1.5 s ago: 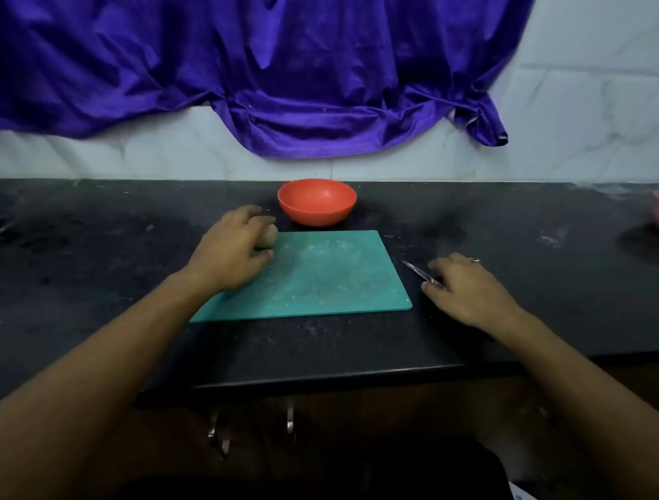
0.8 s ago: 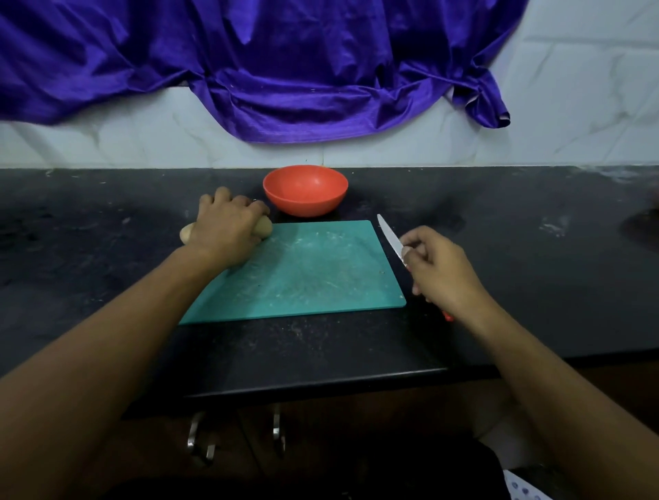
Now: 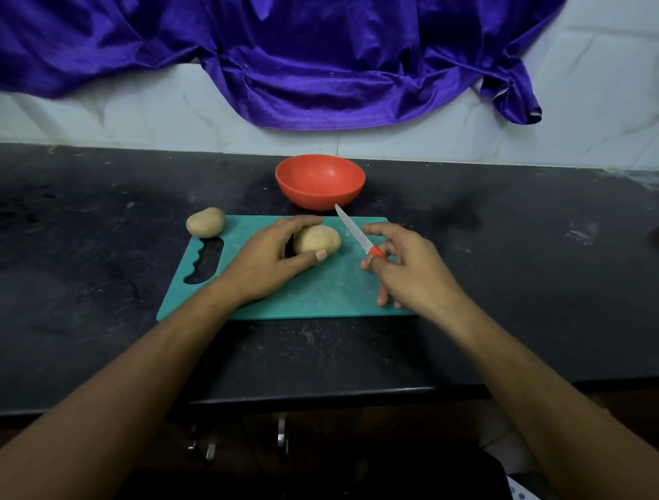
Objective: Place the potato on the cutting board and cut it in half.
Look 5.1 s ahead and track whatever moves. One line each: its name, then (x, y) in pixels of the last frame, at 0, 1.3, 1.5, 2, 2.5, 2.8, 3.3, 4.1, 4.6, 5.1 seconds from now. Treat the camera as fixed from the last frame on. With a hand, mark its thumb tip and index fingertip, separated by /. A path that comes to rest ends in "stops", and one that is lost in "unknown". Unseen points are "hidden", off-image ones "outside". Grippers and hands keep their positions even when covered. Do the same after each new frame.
knife with orange handle: (364, 241) (355, 233) (355, 232) (354, 243) (359, 229) (346, 226) (359, 227) (354, 235) (356, 233) (351, 235)
potato: (317, 240) (319, 244) (320, 246) (319, 249) (314, 260) (309, 259) (316, 238) (313, 253) (321, 242) (321, 239)
left hand: (323, 253)/(322, 220) (324, 264)/(320, 226) (323, 269)/(322, 229) (324, 273)/(319, 230) (309, 287)/(308, 241) (321, 280)/(316, 238) (326, 267)/(326, 225) (321, 267)/(324, 233) (327, 266)/(319, 216) (336, 257)/(313, 215)
right hand: (371, 258)/(364, 224) (362, 249)/(354, 222) (362, 249)/(357, 224) (366, 254)/(358, 241) (338, 256)/(347, 255) (318, 266)/(324, 252) (369, 250)/(358, 236) (369, 252)/(349, 226) (372, 248)/(349, 223) (369, 250)/(347, 231)

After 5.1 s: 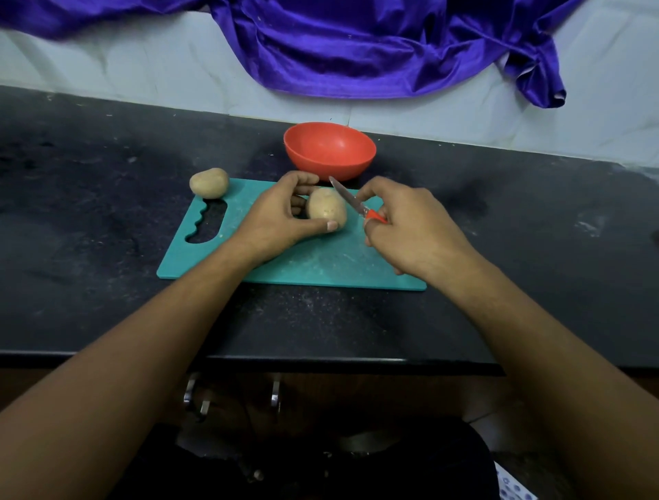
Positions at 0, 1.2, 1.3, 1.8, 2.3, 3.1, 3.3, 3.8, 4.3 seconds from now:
knife with orange handle: (358, 205) (332, 190) (327, 187) (320, 186) (326, 193) (343, 224) (345, 223) (345, 220) (344, 226)
left hand: (341, 227)/(320, 183) (335, 221)/(322, 193) (335, 220)/(322, 193) (333, 222)/(322, 193) (335, 230)/(327, 196) (345, 227)/(325, 196) (344, 225)/(322, 196) stops
right hand: (375, 221)/(355, 200) (342, 202)/(341, 192) (338, 199)/(336, 189) (332, 201)/(333, 193) (338, 215)/(339, 203) (355, 227)/(348, 221) (353, 227)/(343, 214) (352, 229)/(358, 234) (350, 241)/(354, 254)

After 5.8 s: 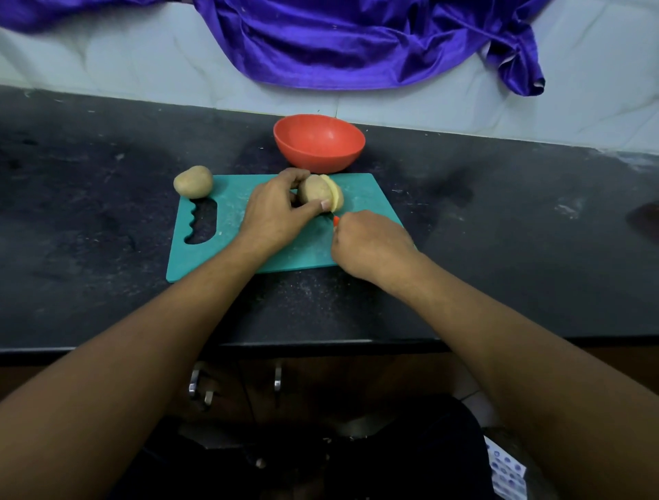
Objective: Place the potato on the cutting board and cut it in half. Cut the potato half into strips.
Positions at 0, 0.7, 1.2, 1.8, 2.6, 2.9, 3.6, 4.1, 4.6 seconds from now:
knife with orange handle: (334, 216) (355, 187) (356, 175) (347, 179) (358, 171) (360, 183) (362, 195) (365, 193) (350, 190)
potato: (320, 193) (299, 188) (282, 186) (299, 191) (298, 192) (293, 187) (280, 175) stops
potato half: hidden (336, 197) (337, 195) (340, 203) (333, 212) (334, 212) (336, 211) stops
left hand: (328, 203)/(310, 175) (314, 200)/(295, 166) (296, 198)/(278, 163) (311, 201)/(298, 175) (295, 200)/(298, 183) (338, 214)/(326, 196) (345, 217)/(330, 193) (350, 213)/(332, 193) (349, 212)/(330, 190)
right hand: (338, 231)/(344, 241) (367, 198)/(369, 222) (344, 191)/(364, 199) (339, 192)/(353, 214) (355, 193)/(354, 209) (368, 199)/(361, 210) (375, 205)/(366, 193) (387, 195)/(363, 187) (371, 183)/(361, 188)

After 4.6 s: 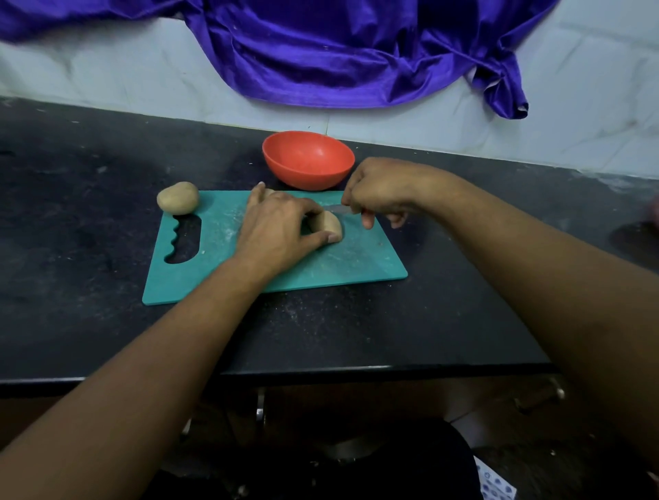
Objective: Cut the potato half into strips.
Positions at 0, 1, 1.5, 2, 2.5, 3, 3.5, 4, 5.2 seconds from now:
knife with orange handle: (339, 209) (343, 224) (344, 236) (348, 245) (359, 228) (350, 218) (346, 228) (343, 230) (341, 212)
right hand: (359, 203)/(350, 207) (345, 232)/(341, 223) (352, 244)/(339, 225) (362, 264)/(347, 233) (377, 237)/(355, 221) (363, 226)/(346, 207) (357, 235)/(341, 221) (348, 237)/(339, 223) (350, 217)/(336, 211)

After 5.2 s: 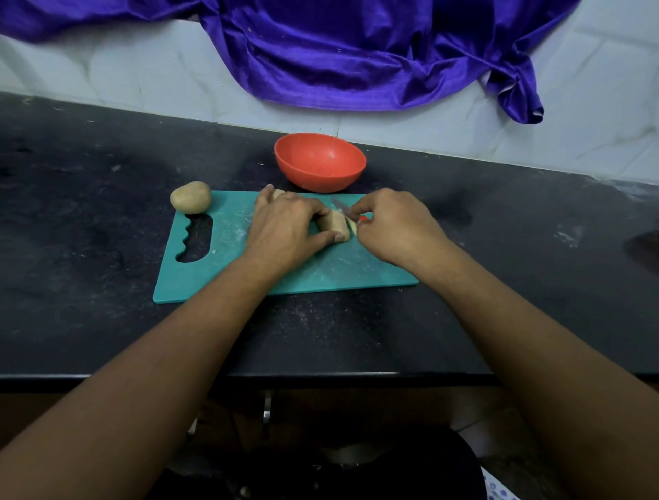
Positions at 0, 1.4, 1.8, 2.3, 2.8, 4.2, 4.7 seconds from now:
knife with orange handle: (352, 214) (337, 214) (347, 236) (360, 237) (362, 228) (353, 212) (353, 209)
right hand: (361, 220)/(347, 214) (349, 237)/(346, 226) (362, 261)/(350, 239) (370, 250)/(358, 225) (376, 240)/(365, 218) (371, 220)/(351, 213) (369, 208)/(353, 218)

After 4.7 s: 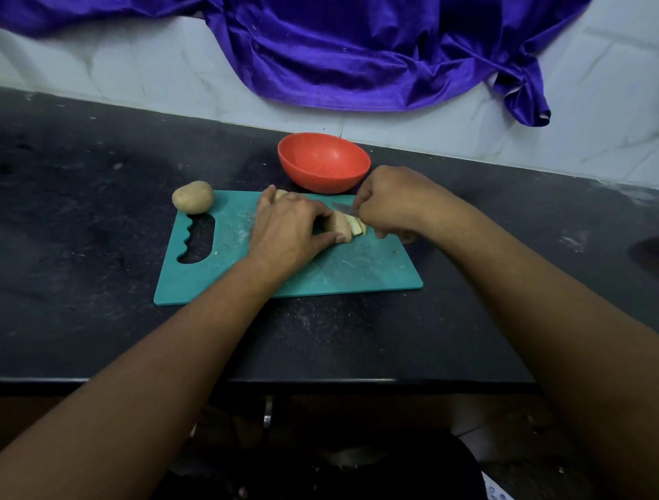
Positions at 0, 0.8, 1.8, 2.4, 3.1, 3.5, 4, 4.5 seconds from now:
knife with orange handle: (357, 211) (334, 209) (352, 240) (361, 239) (359, 233) (360, 221) (356, 229) (360, 238)
potato slice: hidden hidden (346, 224) (350, 216) (343, 199) stops
right hand: (374, 211)/(357, 220) (339, 222)/(345, 225) (365, 270)/(353, 234) (373, 250)/(361, 224) (369, 243)/(361, 220) (373, 233)/(359, 208) (365, 234)/(351, 215) (369, 243)/(360, 222)

